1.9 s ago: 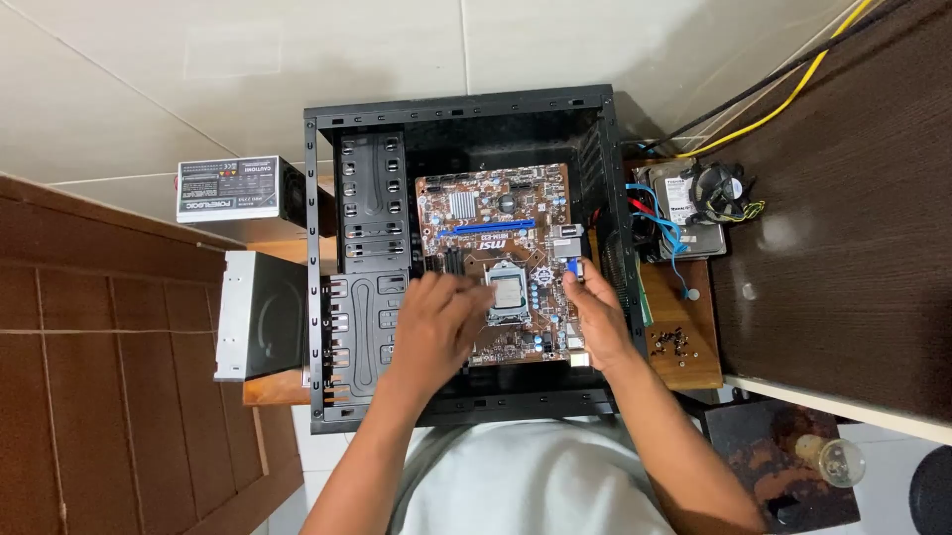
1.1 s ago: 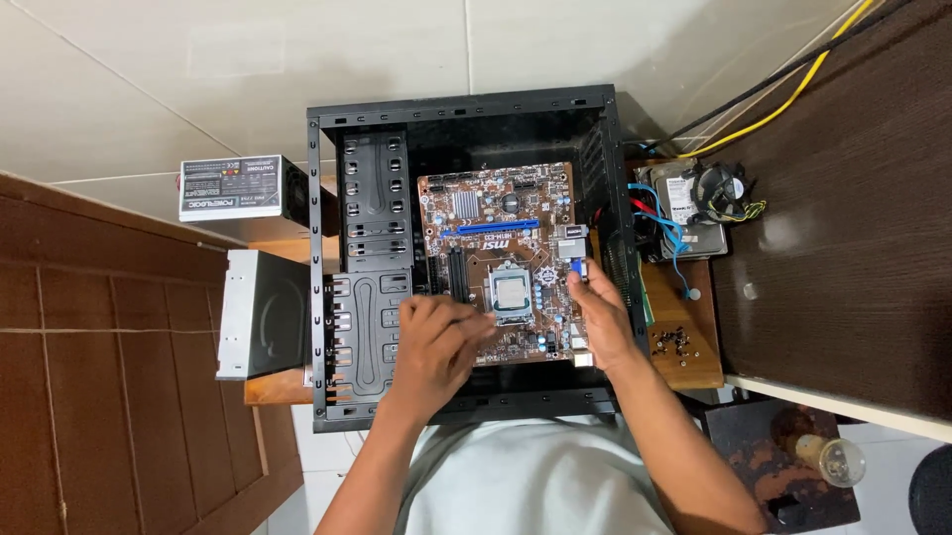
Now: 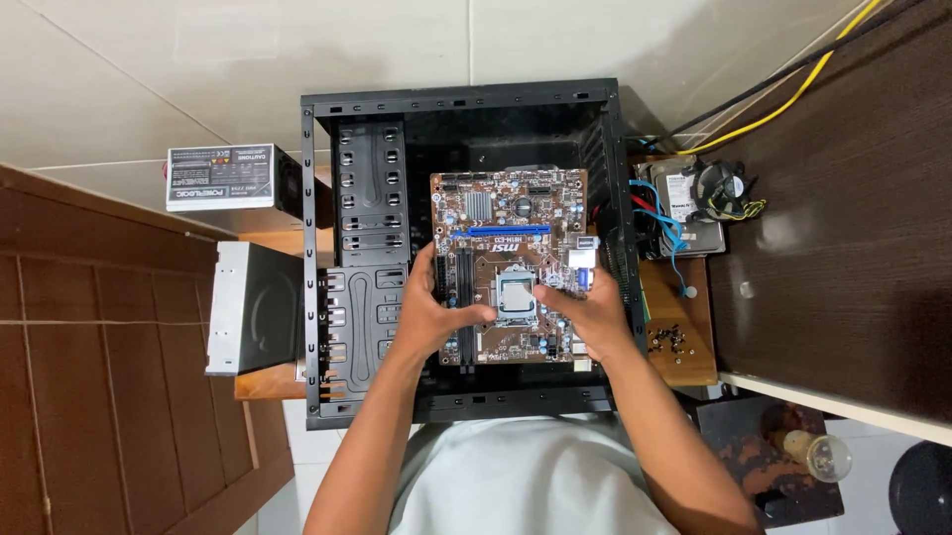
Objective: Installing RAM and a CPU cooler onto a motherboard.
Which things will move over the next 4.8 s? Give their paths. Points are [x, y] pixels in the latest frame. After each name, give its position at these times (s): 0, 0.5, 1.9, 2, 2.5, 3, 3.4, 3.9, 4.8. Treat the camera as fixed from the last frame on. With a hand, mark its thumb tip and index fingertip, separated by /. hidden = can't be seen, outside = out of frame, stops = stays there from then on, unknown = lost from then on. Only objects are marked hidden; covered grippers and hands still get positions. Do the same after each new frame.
left hand: [486, 324]/[437, 251] [487, 316]/[439, 251] [484, 300]/[444, 258] [482, 296]/[445, 257] [480, 285]/[448, 256] [483, 282]/[450, 265] [480, 292]/[451, 267] [478, 288]/[446, 265] [490, 293]/[463, 268]
right hand: [538, 291]/[556, 262] [529, 288]/[556, 286] [532, 289]/[552, 264] [532, 292]/[552, 266] [539, 304]/[553, 275] [527, 299]/[550, 269] [542, 303]/[557, 279] [544, 303]/[560, 280] [548, 308]/[563, 300]

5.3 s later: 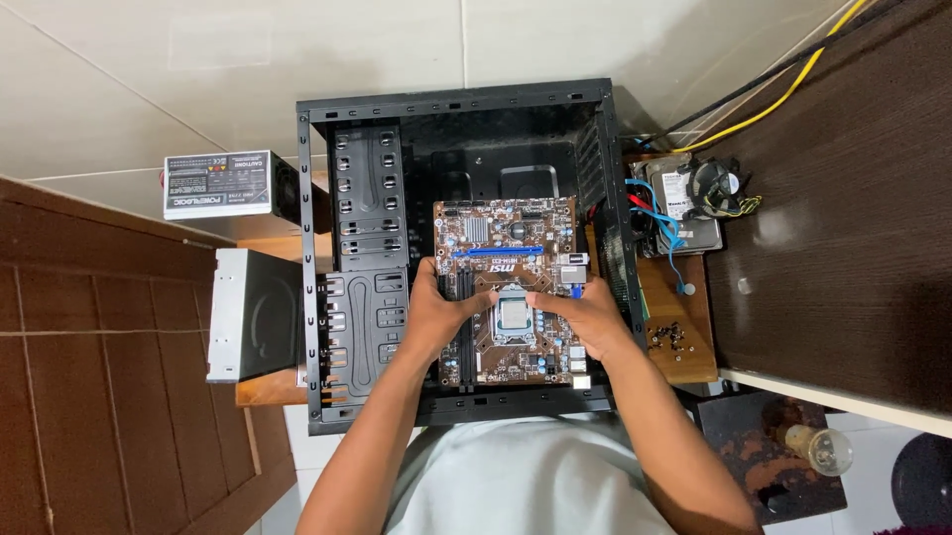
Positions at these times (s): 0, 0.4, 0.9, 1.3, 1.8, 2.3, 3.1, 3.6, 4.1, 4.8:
brown MSI motherboard: [509, 290] [509, 289] [507, 279] [507, 278] [506, 276] [506, 277] [516, 273] [505, 270] [497, 263] [494, 261]
silver coin-cell battery: [689, 288] [689, 288] [689, 288] [689, 288] [689, 288] [689, 288] hidden hidden hidden [606, 297]
left hand: [502, 292]/[443, 256] [503, 298]/[444, 261] [495, 298]/[453, 255] [498, 304]/[451, 249] [482, 291]/[449, 250] [498, 290]/[451, 248] [487, 289]/[460, 244] [462, 293]/[442, 254] [465, 283]/[444, 244] [456, 280]/[438, 244]
right hand: [540, 316]/[552, 294] [552, 308]/[568, 282] [554, 313]/[569, 288] [537, 311]/[560, 284] [533, 311]/[553, 281] [528, 298]/[552, 282] [543, 293]/[566, 277] [719, 269]/[717, 261] [698, 272]/[691, 275] [609, 318]/[617, 279]

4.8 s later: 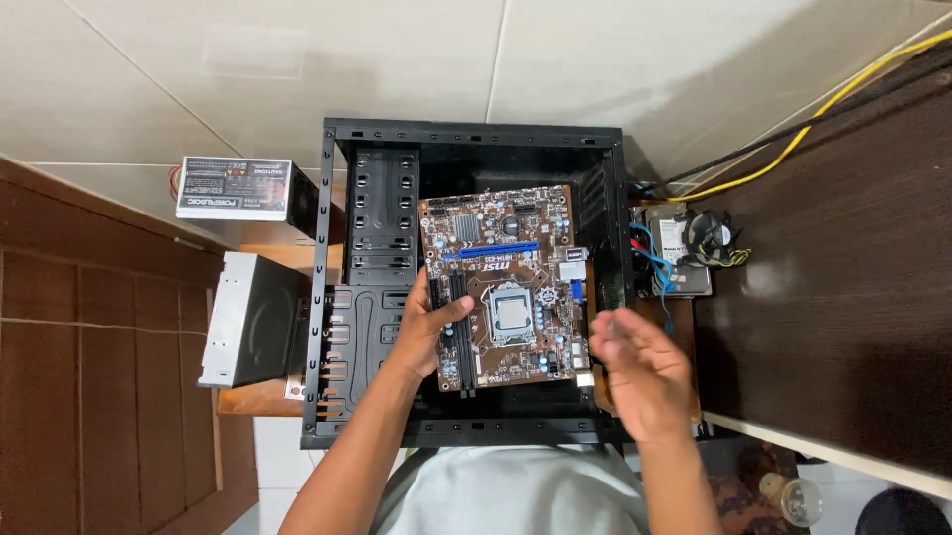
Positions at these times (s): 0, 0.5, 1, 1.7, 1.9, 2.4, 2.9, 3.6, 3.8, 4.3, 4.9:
silver coin-cell battery: [607, 330] [569, 341] [570, 344] [559, 312] [554, 316] [541, 321] [537, 325] [537, 320] [536, 317] [550, 253] [525, 231]
left hand: [467, 301]/[450, 265] [471, 298]/[430, 259] [473, 301]/[453, 264] [472, 306]/[453, 266] [481, 305]/[455, 261] [477, 305]/[457, 263] [479, 305]/[457, 261] [473, 309]/[453, 267] [479, 307]/[455, 262] [470, 312]/[449, 271] [479, 309]/[462, 268]
right hand: [611, 350]/[620, 313] [579, 357]/[577, 339] [572, 364]/[579, 329] [563, 324]/[553, 300] [549, 335]/[548, 302] [545, 338]/[539, 312] [532, 345]/[529, 315] [538, 332]/[527, 303] [540, 330]/[529, 303] [546, 259]/[548, 243] [530, 246]/[521, 227]

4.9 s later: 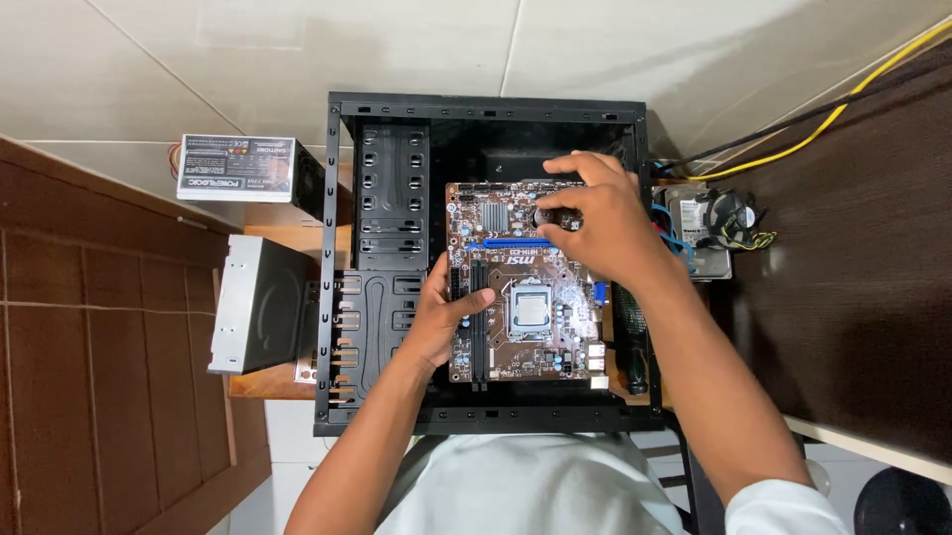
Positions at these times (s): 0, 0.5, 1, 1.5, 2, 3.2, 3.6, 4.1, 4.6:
right hand: [548, 232]/[539, 212] [550, 229]/[541, 214] [547, 230]/[538, 214] [545, 229]/[536, 213] [540, 234]/[534, 212] [551, 220]/[576, 180] [562, 221]/[589, 186] [571, 226]/[600, 192] [563, 225]/[597, 190]

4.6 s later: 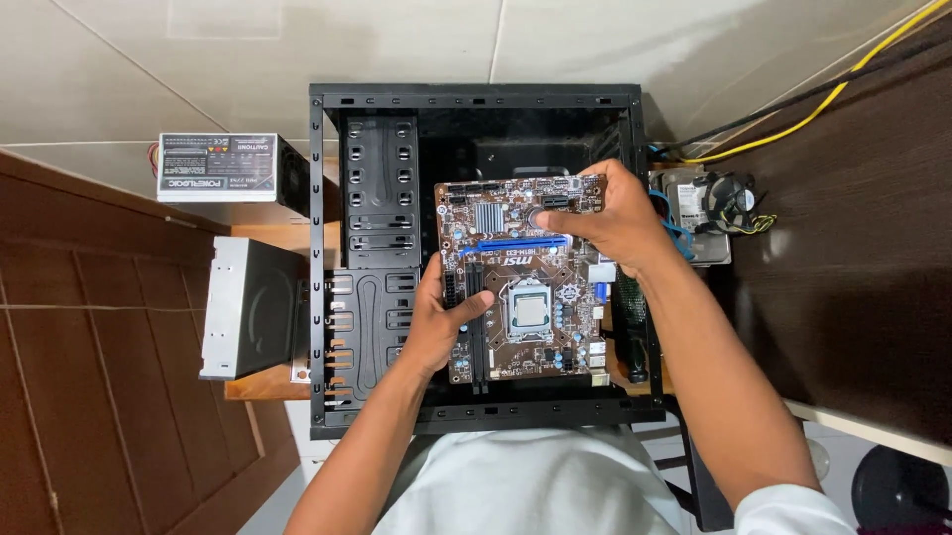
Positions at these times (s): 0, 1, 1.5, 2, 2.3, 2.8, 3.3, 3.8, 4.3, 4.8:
left hand: [498, 294]/[468, 244] [499, 298]/[478, 253] [476, 301]/[458, 260] [481, 295]/[460, 252] [495, 292]/[469, 245] [487, 296]/[465, 252] [495, 295]/[475, 252] [502, 297]/[479, 252] [498, 293]/[478, 250] [486, 298]/[474, 259]
right hand: [558, 217]/[592, 179] [567, 209]/[592, 179] [550, 218]/[585, 180] [549, 223]/[572, 178] [559, 220]/[592, 180] [544, 222]/[585, 187] [551, 222]/[587, 190] [544, 225]/[582, 192] [599, 220]/[593, 202] [625, 286]/[603, 265]

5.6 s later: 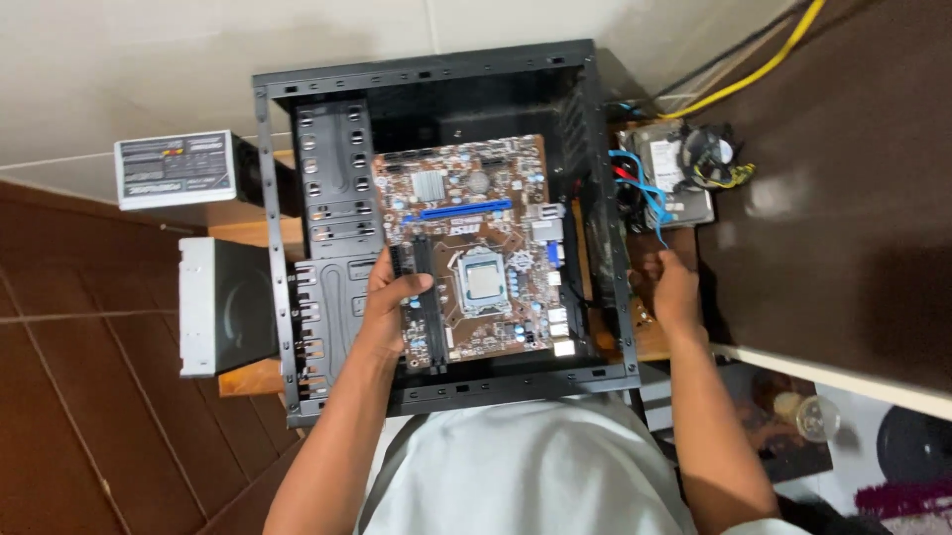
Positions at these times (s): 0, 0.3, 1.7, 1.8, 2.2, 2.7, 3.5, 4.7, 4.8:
brown MSI motherboard: [472, 251] [471, 253] [472, 249] [471, 249] [497, 299] [480, 245] [508, 288] stops
silver coin-cell battery: [478, 181] [478, 183] [476, 179] [476, 179] [525, 228] [571, 232] [581, 294] [569, 296] [570, 297]
green RAM stick: hidden hidden [697, 244] [678, 242] [567, 192] [605, 310] [597, 195] [582, 194] [581, 194]
left hand: [433, 279]/[423, 241] [427, 280]/[419, 242] [427, 277]/[422, 233] [428, 276]/[421, 232] [442, 301]/[449, 242] [342, 242]/[367, 235] [389, 241]/[394, 232] [383, 219]/[395, 209] [383, 221]/[396, 213]
right hand: [652, 253]/[644, 255] [659, 247]/[642, 251] [697, 269]/[710, 241] [675, 277]/[681, 234] [583, 198]/[568, 214] [603, 246]/[588, 270] [546, 233]/[571, 205] [543, 241]/[587, 216] [541, 240]/[581, 217]

